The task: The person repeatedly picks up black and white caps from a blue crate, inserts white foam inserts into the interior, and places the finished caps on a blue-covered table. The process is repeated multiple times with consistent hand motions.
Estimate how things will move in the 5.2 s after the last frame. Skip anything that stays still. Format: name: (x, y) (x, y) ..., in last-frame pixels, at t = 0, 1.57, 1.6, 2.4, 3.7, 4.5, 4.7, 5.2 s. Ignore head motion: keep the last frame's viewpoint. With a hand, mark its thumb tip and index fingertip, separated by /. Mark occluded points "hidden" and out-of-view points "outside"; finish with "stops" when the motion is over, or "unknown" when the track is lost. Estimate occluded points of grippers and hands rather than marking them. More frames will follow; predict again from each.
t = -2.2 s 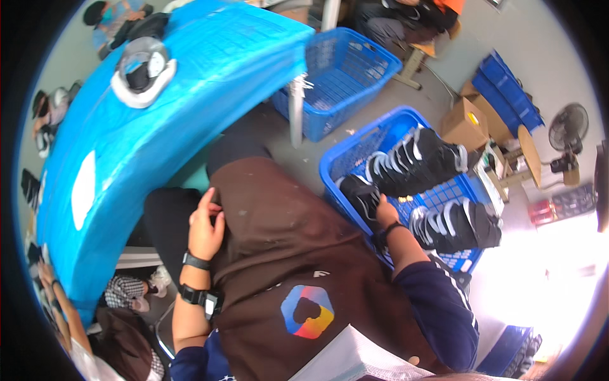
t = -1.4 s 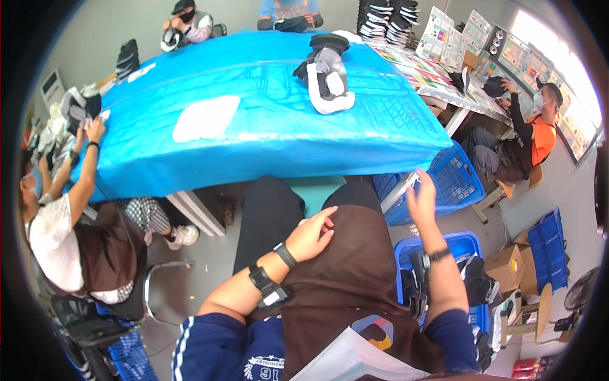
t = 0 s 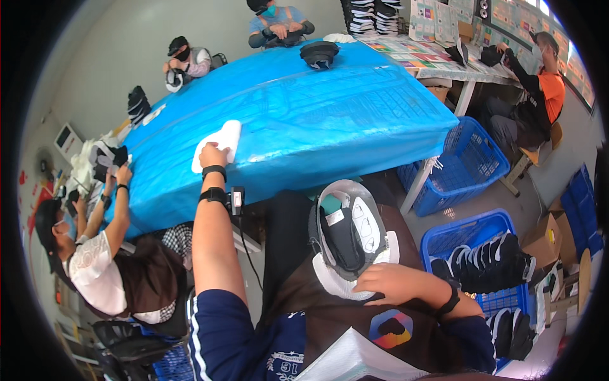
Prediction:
black shoe upper with white lining: (350, 240) (351, 227) (351, 227) (351, 227) (352, 250) (360, 235) (359, 238) (344, 277)
white foam insert: (222, 141) (332, 243) (332, 243) (338, 246) (341, 237) (380, 201) (390, 181) (339, 217)
left hand: (226, 148)/(215, 147) (340, 244)/(331, 230) (339, 243)/(332, 231) (321, 231)/(336, 235) (338, 265)/(341, 225) (332, 236)/(324, 204) (325, 239)/(324, 209) (313, 272)/(304, 237)
right hand: (367, 303)/(356, 292) (335, 256)/(337, 238) (336, 256)/(337, 241) (339, 254)/(350, 254) (361, 238)/(359, 228) (412, 198)/(417, 195) (414, 200)/(421, 195) (373, 224)/(382, 221)

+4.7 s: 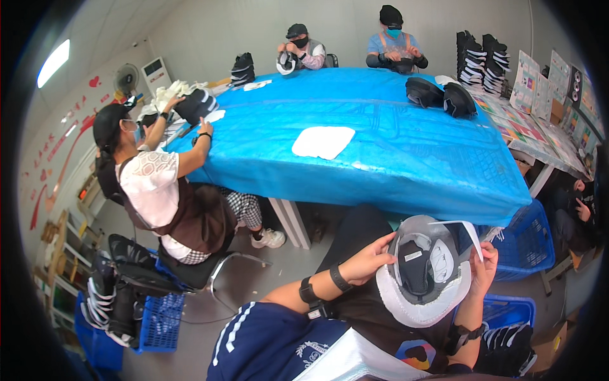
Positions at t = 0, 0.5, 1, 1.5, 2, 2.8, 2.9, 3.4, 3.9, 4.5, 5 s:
black shoe upper with white lining: (422, 271) (396, 299) (403, 298) (398, 302) (395, 299) (395, 301) (395, 300) (396, 301) (397, 298) (393, 301) (387, 299)
white foam insert: (466, 231) (415, 246) (417, 249) (404, 265) (408, 254) (407, 256) (407, 255) (406, 254) (406, 250) (399, 254) (395, 254)
left hand: (395, 260)/(401, 234) (370, 285)/(375, 252) (373, 271)/(389, 249) (378, 268)/(375, 267) (380, 255)/(377, 257) (382, 263)/(375, 262) (383, 260)/(376, 260) (381, 261)/(376, 261) (387, 252)/(381, 252) (382, 258)/(383, 249) (383, 258)/(381, 254)
right hand: (477, 255)/(483, 254) (438, 262)/(446, 263) (435, 261)/(433, 260) (426, 276)/(430, 280) (430, 262)/(432, 268) (421, 273)/(428, 276) (420, 270)/(427, 273) (420, 269)/(426, 271) (418, 263)/(426, 264) (403, 250)/(406, 245) (404, 251)/(406, 245)

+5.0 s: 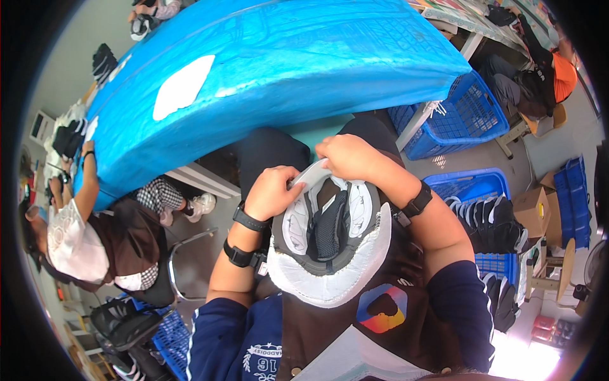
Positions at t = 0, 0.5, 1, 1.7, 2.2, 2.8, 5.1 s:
white foam insert: (315, 174) (319, 175) (320, 175) (322, 172) (337, 168) (334, 173) (340, 176)
left hand: (303, 186)/(298, 182) (308, 194)/(301, 182) (309, 189)/(301, 181) (303, 186)/(297, 182) (318, 166)/(321, 161) (319, 169)/(323, 163) (327, 172)/(325, 165)
right hand: (325, 166)/(324, 158) (329, 168)/(326, 162) (329, 169)/(326, 161) (325, 168)/(322, 159) (350, 153)/(338, 152) (344, 178)/(332, 167) (355, 181)/(356, 175)

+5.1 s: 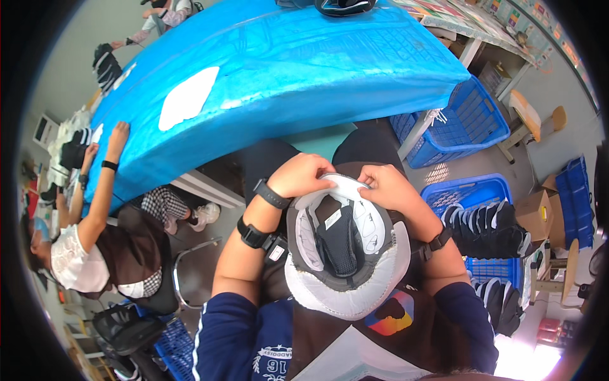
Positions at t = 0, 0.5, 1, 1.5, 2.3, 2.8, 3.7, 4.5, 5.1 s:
black shoe upper with white lining: (344, 246) (343, 247) (345, 246) (344, 245) (338, 203) (349, 183) (414, 164) (444, 245) (441, 244)
left hand: (332, 183)/(330, 176) (322, 184)/(318, 179) (313, 200)/(306, 181) (311, 201)/(302, 185) (304, 161)/(291, 153) (288, 197)/(297, 148) (345, 206)/(368, 202) (338, 205)/(353, 182) (336, 206)/(350, 185)
right hand: (360, 191)/(360, 185) (334, 181)/(335, 176) (349, 186)/(352, 163) (350, 191)/(349, 168) (353, 157)/(372, 169) (387, 186)/(394, 157) (441, 207)/(435, 183) (457, 277)/(463, 264) (448, 276)/(458, 255)

